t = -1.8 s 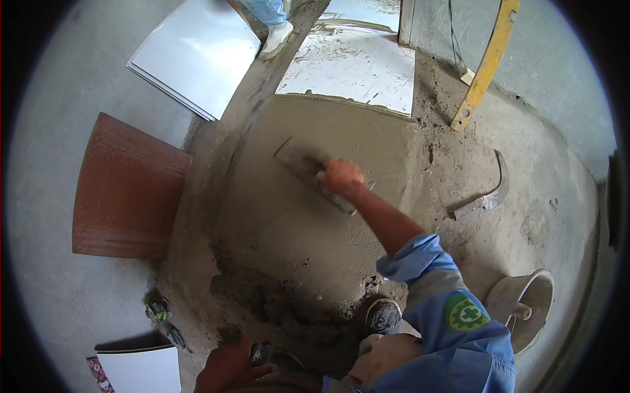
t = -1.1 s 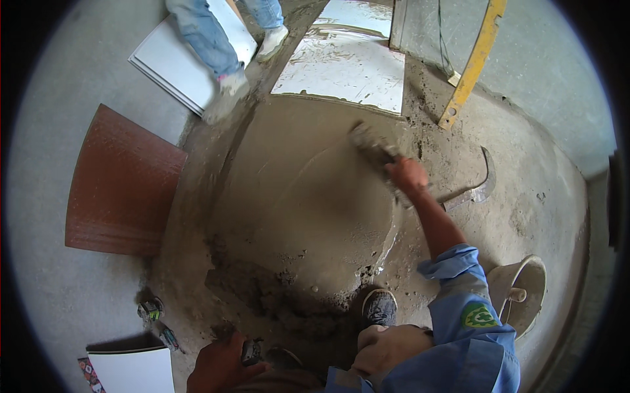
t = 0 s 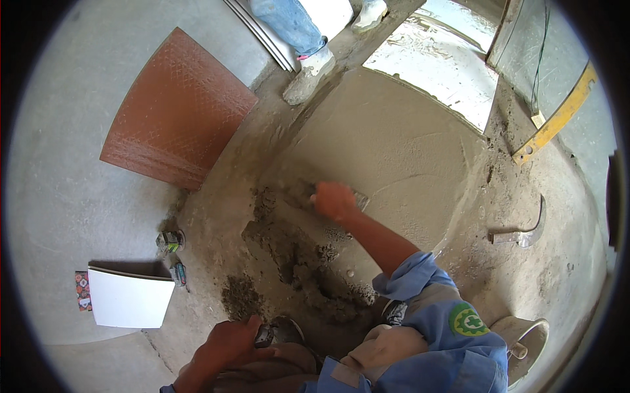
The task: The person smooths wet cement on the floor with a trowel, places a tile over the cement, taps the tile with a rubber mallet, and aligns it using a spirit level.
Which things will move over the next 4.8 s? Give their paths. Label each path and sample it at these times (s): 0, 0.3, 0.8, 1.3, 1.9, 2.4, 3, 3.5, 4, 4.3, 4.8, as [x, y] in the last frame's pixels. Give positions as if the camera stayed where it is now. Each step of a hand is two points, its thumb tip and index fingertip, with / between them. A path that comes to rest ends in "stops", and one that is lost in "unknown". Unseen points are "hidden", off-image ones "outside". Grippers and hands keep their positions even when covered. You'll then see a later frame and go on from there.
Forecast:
rectangular cement trowel: [320, 196] [336, 194] [388, 178] [335, 179] [435, 134] [334, 170] [412, 205] [377, 229] [416, 203] [391, 229] [461, 162]
small gray tape measure: [264, 335] [263, 336] [257, 343] [260, 343] [253, 346] [249, 342] [255, 329] stops
left hand: [276, 354]/[251, 330] [274, 357]/[255, 326] [270, 363]/[249, 334] [275, 362]/[251, 336] [268, 364]/[243, 342] [265, 360]/[241, 338] [265, 349]/[246, 321] [262, 349]/[244, 320] [258, 353]/[241, 322] [261, 348]/[245, 316] [262, 350]/[244, 321]
right hand: [314, 199]/[322, 196] [331, 204]/[340, 197] [391, 188]/[402, 186] [330, 188]/[338, 183] [432, 133]/[442, 138] [337, 174]/[344, 170] [418, 217]/[429, 213] [377, 245]/[389, 234] [423, 215]/[433, 211] [390, 245]/[398, 233] [461, 162]/[467, 164]

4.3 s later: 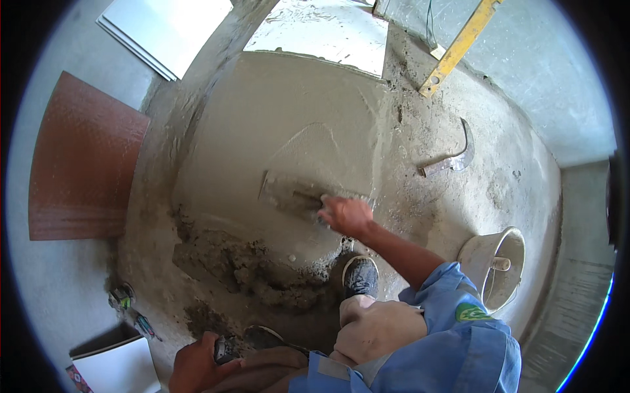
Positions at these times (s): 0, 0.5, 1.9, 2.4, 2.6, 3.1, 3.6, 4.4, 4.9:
rectangular cement trowel: [315, 199] [366, 111] [279, 135] [333, 156] [382, 133] [306, 118] [263, 143] [227, 205] [347, 125]
small gray tape measure: [225, 350] [226, 354] [234, 363] [229, 351] [226, 353] [231, 358] [231, 369] [232, 365] [224, 362]
left hand: [244, 367]/[213, 343] [247, 370]/[215, 348] [255, 376]/[221, 361] [251, 369]/[216, 347] [249, 369]/[214, 347] [252, 372]/[219, 353] [245, 379]/[222, 364] [256, 377]/[223, 362] [245, 378]/[214, 358]
right hand: [319, 215]/[324, 201] [366, 111]/[373, 111] [283, 134]/[293, 129] [334, 161]/[344, 156] [383, 137]/[393, 138] [310, 118]/[320, 118] [263, 148]/[272, 143] [228, 210]/[237, 202] [350, 126]/[362, 124]

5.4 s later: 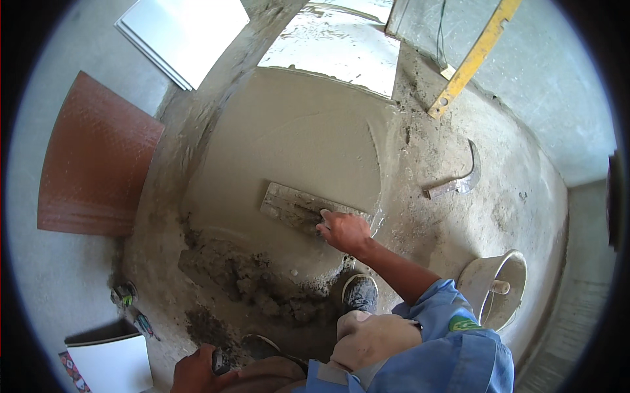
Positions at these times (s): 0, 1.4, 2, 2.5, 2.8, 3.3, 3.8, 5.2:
rectangular cement trowel: [313, 210] [262, 129] [255, 171] [393, 149] [285, 126] [262, 109] [371, 138] [361, 138]
small gray tape measure: [220, 362] [227, 378] [224, 370] hidden hidden hidden hidden [200, 313]
left hand: [233, 374]/[214, 350] [239, 386]/[219, 378] [238, 384]/[217, 371] [233, 380]/[215, 368] [233, 382]/[217, 370] [241, 391]/[220, 380] [226, 360]/[203, 330] [225, 335]/[191, 299]
right hand: [321, 225]/[328, 214] [260, 123]/[273, 122] [250, 185]/[259, 179] [394, 144]/[406, 140] [280, 126]/[285, 118] [249, 107]/[249, 107] [362, 136]/[358, 134] [355, 144]/[350, 141]

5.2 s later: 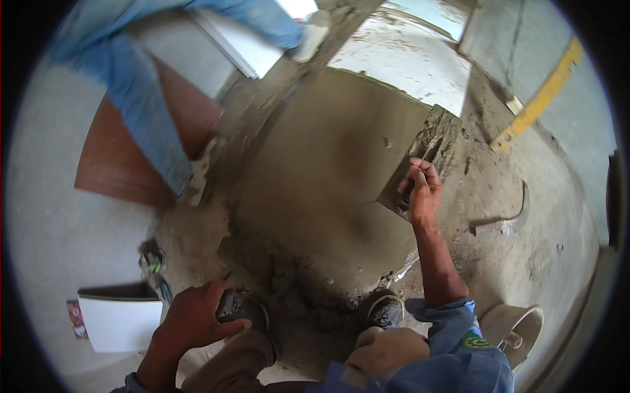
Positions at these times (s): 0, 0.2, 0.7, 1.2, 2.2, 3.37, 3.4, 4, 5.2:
rectangular cement trowel: [421, 163] [353, 172] [289, 154] [324, 188] [320, 177] [426, 214] [417, 208] [311, 119] [420, 170]
small gray tape measure: [230, 305] [211, 298] [167, 231] [185, 236] [183, 229] [198, 231] [200, 230] [192, 235] [199, 236]
left hand: [250, 330]/[225, 290] [228, 318]/[212, 283] [178, 240]/[174, 220] [192, 245]/[192, 223] [190, 238]/[190, 219] [202, 240]/[197, 220] [209, 242]/[203, 222] [203, 242]/[197, 227] [211, 247]/[205, 227]
right hand: [415, 168]/[410, 164] [357, 157]/[351, 153] [274, 150]/[276, 152] [312, 183]/[310, 184] [306, 186]/[310, 186] [416, 204]/[411, 203] [413, 208]/[409, 206] [300, 115]/[300, 120] [419, 163]/[415, 166]

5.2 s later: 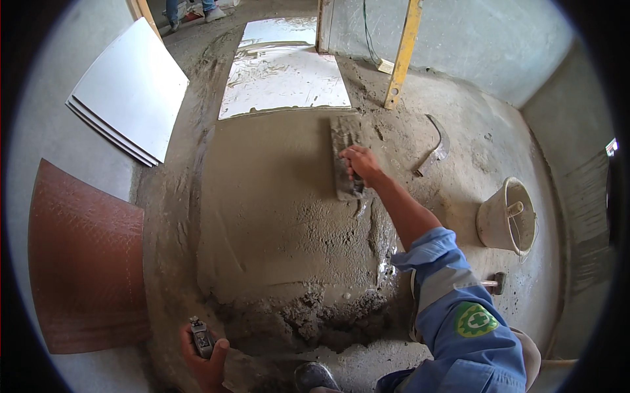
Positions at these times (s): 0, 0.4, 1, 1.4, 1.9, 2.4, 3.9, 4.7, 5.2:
rectangular cement trowel: [348, 157] [370, 152] [364, 135] [354, 160] [368, 263] [388, 224] [299, 242] [276, 233] [251, 268]
small gray tape measure: [201, 338] [201, 337] [190, 347] [188, 341] [187, 336] [179, 346] [176, 356] [189, 357] [190, 354]
left hand: [220, 340]/[199, 326] [220, 338]/[196, 323] [213, 345]/[173, 328] [205, 341]/[170, 322] [209, 341]/[181, 316] [200, 352]/[174, 325] [190, 357]/[171, 340] [204, 356]/[185, 344] [206, 353]/[187, 343]
right hand: [344, 152]/[342, 157] [362, 147]/[360, 151] [367, 131]/[373, 129] [365, 157]/[366, 154] [384, 268]/[382, 256] [397, 232]/[402, 221] [311, 249]/[314, 230] [277, 236]/[286, 231] [266, 277]/[263, 261]

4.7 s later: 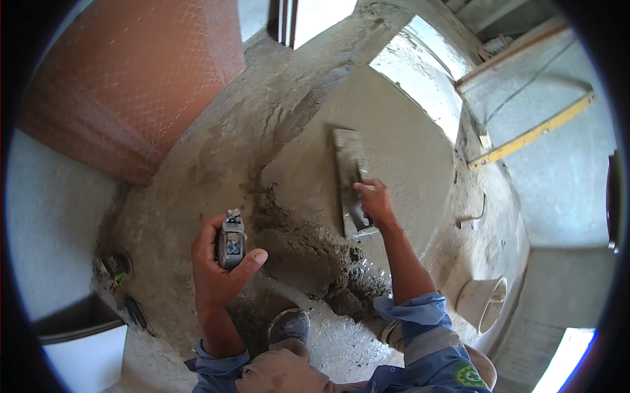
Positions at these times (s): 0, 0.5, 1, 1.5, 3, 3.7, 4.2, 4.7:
rectangular cement trowel: [354, 183] [319, 194] [359, 171] [420, 209] [440, 204] [374, 113] [380, 118] [449, 207]
small gray tape measure: [231, 243] [235, 238] [247, 240] [248, 242] [246, 238] [234, 240] [225, 242] [239, 240]
left hand: [262, 251]/[232, 224] [268, 249]/[236, 223] [281, 252]/[247, 221] [280, 257]/[248, 224] [274, 249]/[244, 222] [262, 248]/[233, 228] [246, 249]/[223, 228] [266, 251]/[239, 225]
right hand: [356, 185]/[360, 187] [330, 211]/[332, 196] [367, 177]/[373, 171] [427, 210]/[424, 221] [446, 201]/[444, 208] [373, 112]/[378, 117] [384, 114]/[386, 119] [453, 205]/[449, 212]

